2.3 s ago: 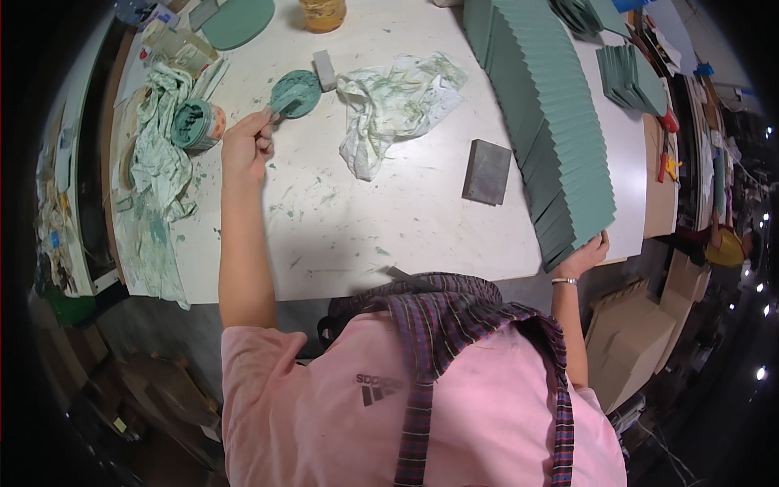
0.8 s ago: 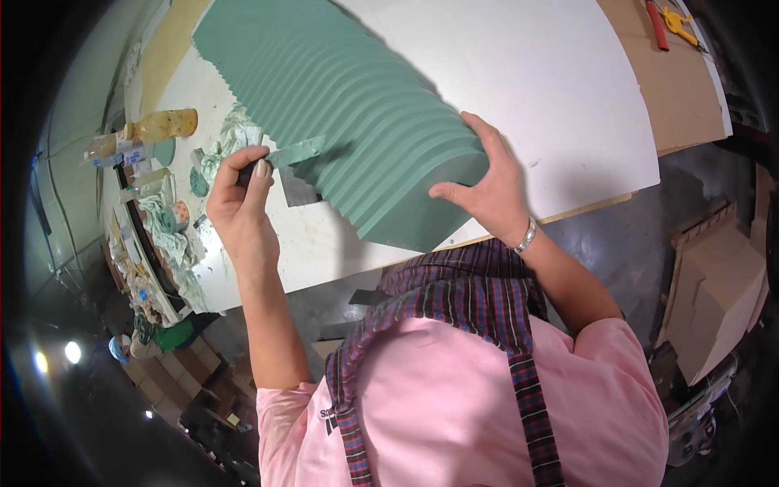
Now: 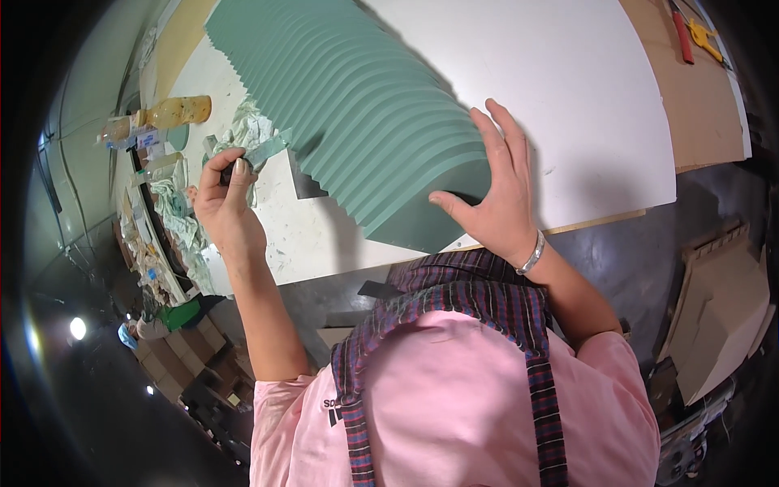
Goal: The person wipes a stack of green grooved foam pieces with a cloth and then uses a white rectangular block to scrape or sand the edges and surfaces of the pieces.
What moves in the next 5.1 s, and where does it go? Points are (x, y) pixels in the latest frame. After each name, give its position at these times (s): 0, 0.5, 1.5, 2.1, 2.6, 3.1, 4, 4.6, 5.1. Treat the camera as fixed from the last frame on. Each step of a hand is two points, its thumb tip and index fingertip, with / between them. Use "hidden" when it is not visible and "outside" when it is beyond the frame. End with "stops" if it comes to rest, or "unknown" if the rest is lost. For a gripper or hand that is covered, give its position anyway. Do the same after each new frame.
long ridged stack of green pieces: (355, 110) (346, 125) (353, 129) stops
thin putty-covered scraper blade: (262, 152) (315, 211) (312, 204) (319, 218) (320, 215) (321, 217) (324, 218) (316, 214) (333, 221)
left hand: (243, 162)/(240, 149) (292, 210)/(289, 205) (288, 204)/(290, 198) (295, 218)/(297, 213) (294, 216)/(295, 210) (295, 219)/(299, 213) (297, 219)/(303, 215) (288, 220)/(296, 219) (306, 226)/(312, 231)
right hand: (437, 194)/(476, 114) (409, 185)/(444, 114) (410, 178)/(441, 112) stops

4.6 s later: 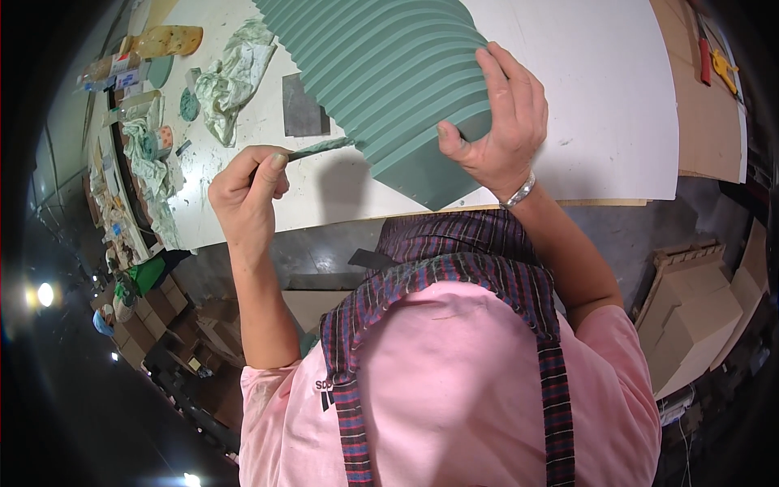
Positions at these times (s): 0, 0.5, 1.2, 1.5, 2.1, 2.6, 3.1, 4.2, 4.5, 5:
long ridged stack of green pieces: (377, 61) (378, 62) (381, 63) (380, 63) (381, 63) (368, 41) (353, 25) (360, 23) stops
thin putty-covered scraper blade: (314, 149) (332, 160) (328, 157) (332, 162) (340, 156) (288, 118) (254, 75) (284, 77) (289, 75) (291, 74)
left hand: (280, 153)/(288, 154) (300, 163)/(305, 170) (299, 161)/(305, 161) (300, 164)/(305, 162) (306, 159)/(313, 155) (258, 136)/(273, 132) (229, 97)/(243, 95) (273, 95)/(276, 91) (275, 94)/(280, 90) (278, 91)/(282, 86)
right hand: (434, 116)/(481, 54) (434, 117)/(480, 55) (434, 117)/(481, 55) (434, 116)/(480, 55) (435, 117)/(482, 55) (441, 120)/(485, 57) (445, 119)/(488, 57) (457, 117)/(494, 57) (459, 115)/(497, 56) unknown

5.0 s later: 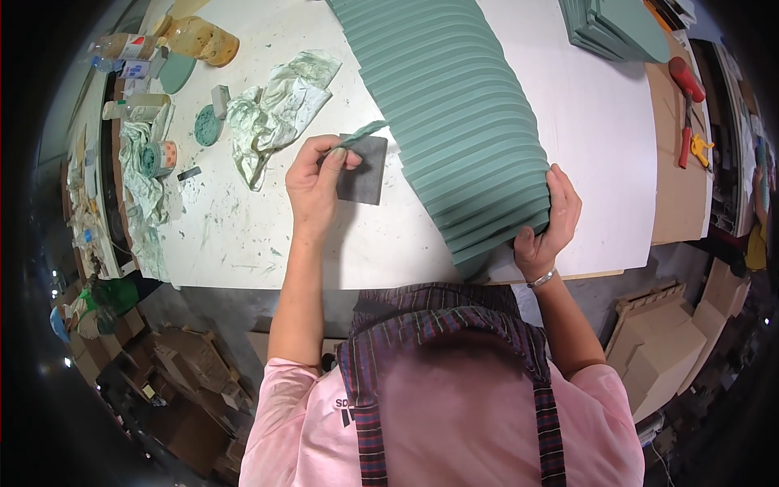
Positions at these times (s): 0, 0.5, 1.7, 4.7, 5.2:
long ridged stack of green pieces: (447, 109) (446, 109) (442, 90) hidden (440, 84)
thin putty-covered scraper blade: (357, 135) (354, 134) (337, 41) (375, 0) (386, 1)
left hand: (341, 150)/(344, 145) (339, 149)/(342, 144) (315, 51)/(317, 50) outside outside

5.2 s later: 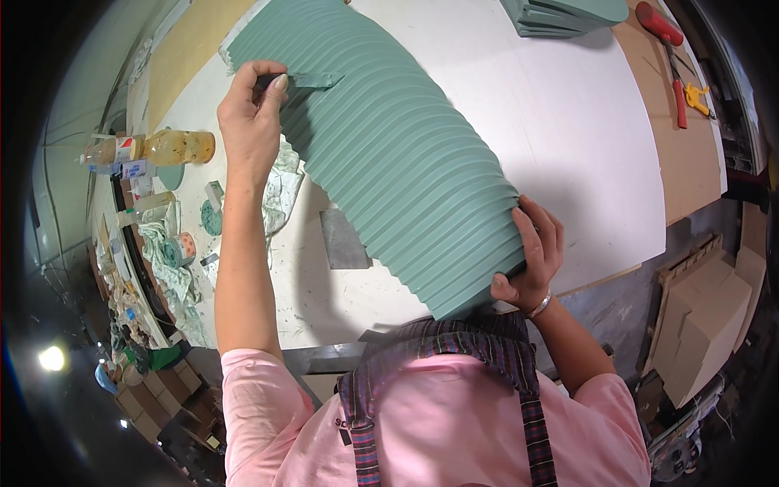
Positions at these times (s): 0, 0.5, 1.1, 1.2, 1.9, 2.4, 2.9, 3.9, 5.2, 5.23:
long ridged stack of green pieces: (383, 149) (384, 147) (384, 146) (384, 146) (389, 148) (398, 151) (401, 150) hidden (386, 151) (386, 150)
thin putty-covered scraper blade: (307, 82) (306, 83) (298, 84) (296, 83) (312, 98) (401, 97) (409, 92) (353, 97) (262, 168) (264, 165)
left hand: (284, 78)/(284, 72) (283, 80)/(282, 75) (274, 90)/(272, 82) (273, 91)/(271, 85) (286, 108)/(283, 98) (378, 92)/(374, 87) (385, 86)/(383, 82) (326, 103)/(319, 91) (245, 187)/(246, 184) (249, 184)/(250, 181)

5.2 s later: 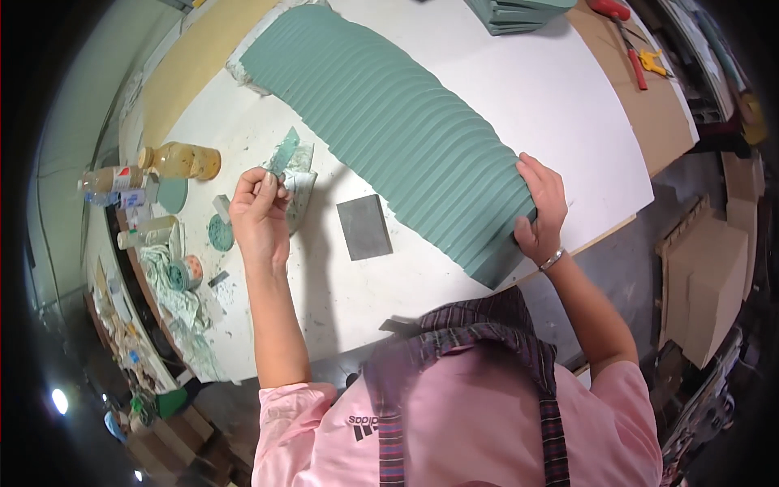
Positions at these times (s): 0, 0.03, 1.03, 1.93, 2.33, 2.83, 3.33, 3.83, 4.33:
long ridged stack of green pieces: (399, 131) (399, 131) (394, 115) (394, 115) (394, 115) (394, 113) (395, 114) (396, 114) (408, 108)
thin putty-covered scraper blade: (282, 156) (285, 153) (278, 109) (309, 123) (308, 121) (289, 114) (280, 100) (273, 100) (225, 210)
left hand: (266, 173)/(267, 172) (270, 171)/(271, 169) (264, 121)/(268, 123) (292, 132)/(292, 137) (292, 130)/(292, 136) (275, 123)/(277, 129) (266, 107)/(268, 112) (260, 109)/(263, 112) (230, 219)/(228, 217)
right hand: (517, 211)/(527, 165) (519, 210)/(528, 164) (528, 217)/(532, 167) (530, 221)/(536, 166) (530, 221)/(536, 168) (530, 221)/(536, 168) (530, 222)/(536, 168) (531, 221)/(537, 169) (540, 218)/(547, 162)

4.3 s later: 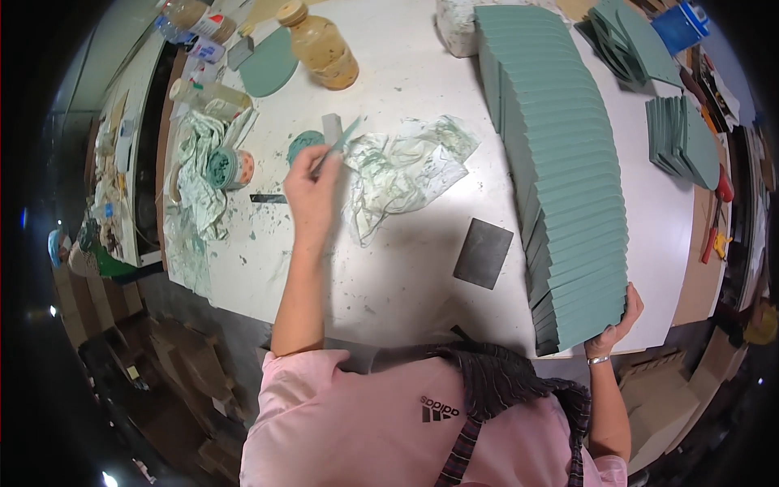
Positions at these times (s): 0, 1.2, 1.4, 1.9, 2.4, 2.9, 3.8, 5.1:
thin putty-covered scraper blade: (338, 144) (299, 167) stops
left hand: (339, 157)/(335, 153) (294, 171)/(295, 181) stops

